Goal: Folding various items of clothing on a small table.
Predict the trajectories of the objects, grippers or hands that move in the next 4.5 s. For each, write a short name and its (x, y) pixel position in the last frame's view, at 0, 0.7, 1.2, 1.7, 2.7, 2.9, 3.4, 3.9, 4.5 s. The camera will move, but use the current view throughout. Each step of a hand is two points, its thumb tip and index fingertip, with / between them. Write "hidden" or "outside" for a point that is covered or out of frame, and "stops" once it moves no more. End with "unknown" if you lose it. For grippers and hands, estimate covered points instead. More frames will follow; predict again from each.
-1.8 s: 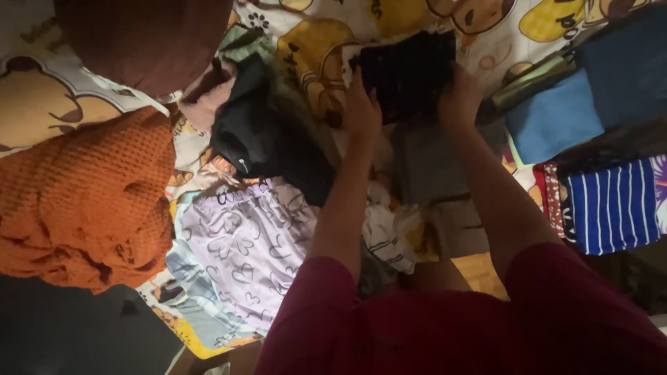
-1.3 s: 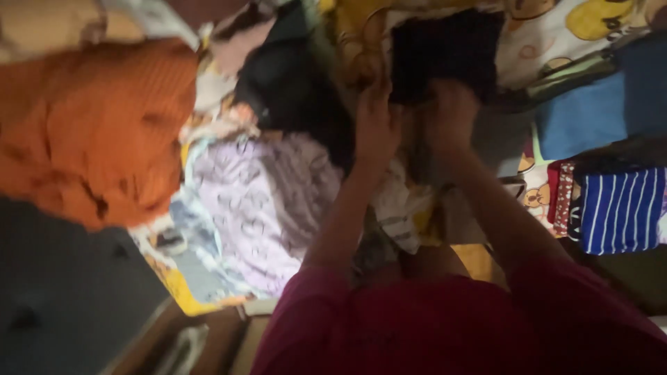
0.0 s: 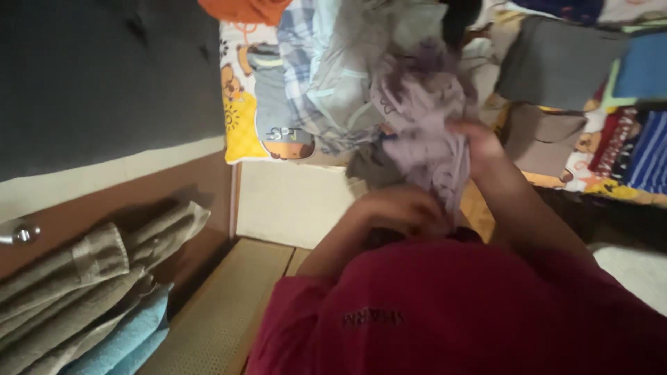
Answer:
lilac heart-print shorts: (425, 135) (576, 234) outside outside outside outside outside outside outside
left hand: (423, 229)/(437, 232) (605, 262)/(603, 259) outside outside outside outside outside outside outside
right hand: (453, 122)/(428, 111) (645, 247)/(623, 233) outside outside outside outside outside outside outside

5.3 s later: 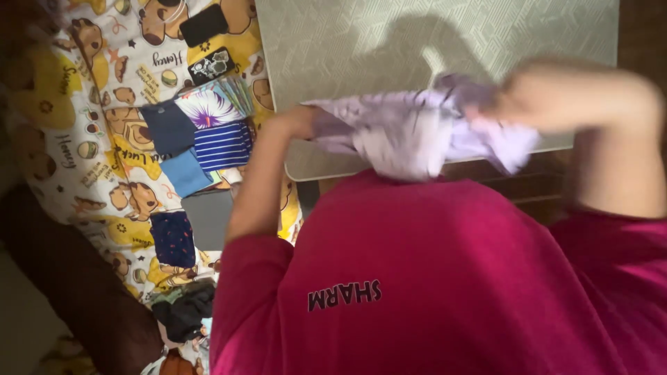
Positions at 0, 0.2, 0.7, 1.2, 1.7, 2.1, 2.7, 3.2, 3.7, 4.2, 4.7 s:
lilac heart-print shorts: (412, 130) (400, 97) (414, 61) (442, 94) (448, 69) (439, 82) (410, 93) (401, 78) (376, 92) (414, 76) (391, 77)
left hand: (319, 137)/(328, 122) (308, 139)/(321, 108) (332, 126)/(340, 118) (328, 127)/(314, 116) (241, 66)/(234, 58) (248, 110)/(244, 87) (392, 67)/(396, 39) (380, 85)/(398, 56) (333, 83)/(352, 56) (387, 100)/(372, 15) (391, 48)/(378, 19)
right hand: (486, 118)/(526, 133) (488, 62)/(508, 64) (509, 30)/(526, 35) (637, 13)/(627, 31) (641, 35)/outside (642, 51)/(656, 44) (423, 59)/(425, 51) (410, 88)/(421, 51) (420, 85)/(427, 68) (425, 61)/(425, 35) (425, 116)/(427, 103)

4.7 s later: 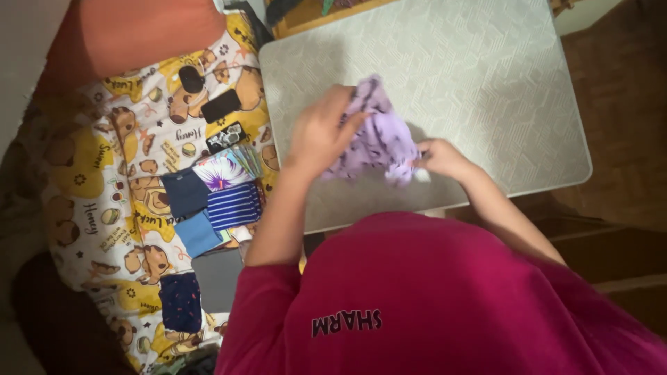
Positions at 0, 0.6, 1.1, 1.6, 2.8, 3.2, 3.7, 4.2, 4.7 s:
lilac heart-print shorts: (373, 135) (361, 109) (345, 129) (356, 119) (456, 141) (445, 162) (401, 151) (397, 147) (388, 149)
left hand: (366, 115)/(354, 94) (290, 116)/(277, 99) (305, 121)/(289, 100) (268, 124)/(257, 110) (355, 198)/(352, 148) (361, 191)/(368, 178) (350, 181)/(340, 147) (346, 173)/(330, 145) (344, 168)/(333, 140)
right hand: (410, 167)/(410, 155) (467, 74)/(462, 61) (415, 112)/(411, 108) (492, 76)/(484, 70) (634, 43)/(634, 37) (529, 70)/(541, 61) (435, 70)/(438, 66) unknown

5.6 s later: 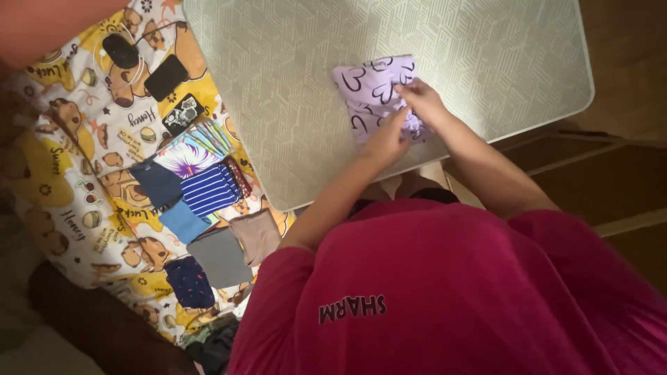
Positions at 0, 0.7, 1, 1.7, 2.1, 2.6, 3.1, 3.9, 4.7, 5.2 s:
lilac heart-print shorts: (379, 96) (373, 93) (380, 102) (383, 111) (398, 112) (388, 130) (323, 199) (301, 342) (285, 284) (265, 277)
left hand: (410, 139)/(409, 105) (384, 137)/(376, 122) (403, 154)/(397, 136) (366, 104)/(362, 79) (359, 102)/(354, 100) (393, 156)/(383, 127) (324, 204)/(348, 186) (299, 371)/(299, 340) (277, 319)/(277, 304) (270, 296)/(263, 293)
right hand: (399, 84)/(400, 92) (378, 72)/(362, 76) (407, 72)/(409, 58) (395, 112)/(404, 95) (412, 96)/(413, 82) (399, 126)/(402, 112) (348, 232)/(340, 211) (311, 343)/(303, 335) (280, 273)/(282, 266) (266, 262)/(263, 257)

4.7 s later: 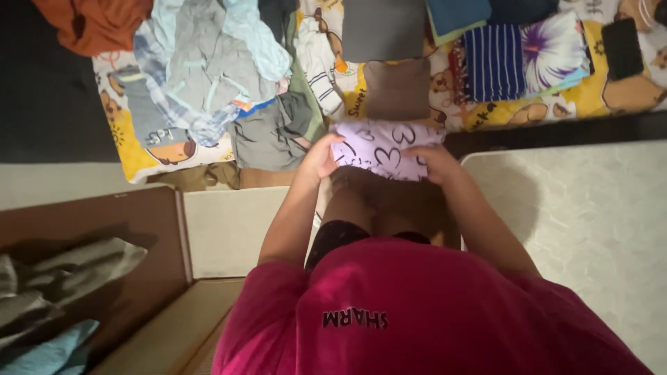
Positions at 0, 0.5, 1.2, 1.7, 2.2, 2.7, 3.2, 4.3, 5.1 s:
lilac heart-print shorts: (386, 149) (371, 106) (304, 28) outside outside outside outside stops
light grey shorts: (208, 60) (208, 60) (208, 60) (208, 60) (208, 60) (208, 60) (208, 60) (208, 60) (299, 14)
left hand: (340, 135)/(354, 132) (349, 114)/(345, 100) (293, 55)/(282, 41) outside outside outside outside (292, 13)/outside (303, 45)/(297, 27)
right hand: (405, 149)/(400, 141) (395, 114)/(392, 104) (325, 23)/(325, 12) outside outside outside outside (304, 4)/outside (320, 33)/(324, 29)

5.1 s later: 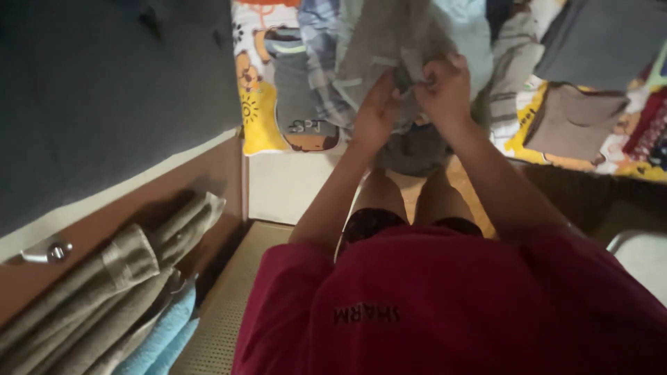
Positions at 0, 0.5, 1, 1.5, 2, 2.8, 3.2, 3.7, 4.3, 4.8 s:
light grey shorts: (394, 57) (381, 115) (553, 147) outside outside outside outside outside outside outside
left hand: (396, 99)/(388, 71) (440, 171)/(438, 138) (655, 239)/outside outside outside outside outside outside outside outside
right hand: (421, 79)/(429, 76) (445, 235)/(449, 227) outside/(663, 275) outside outside unknown

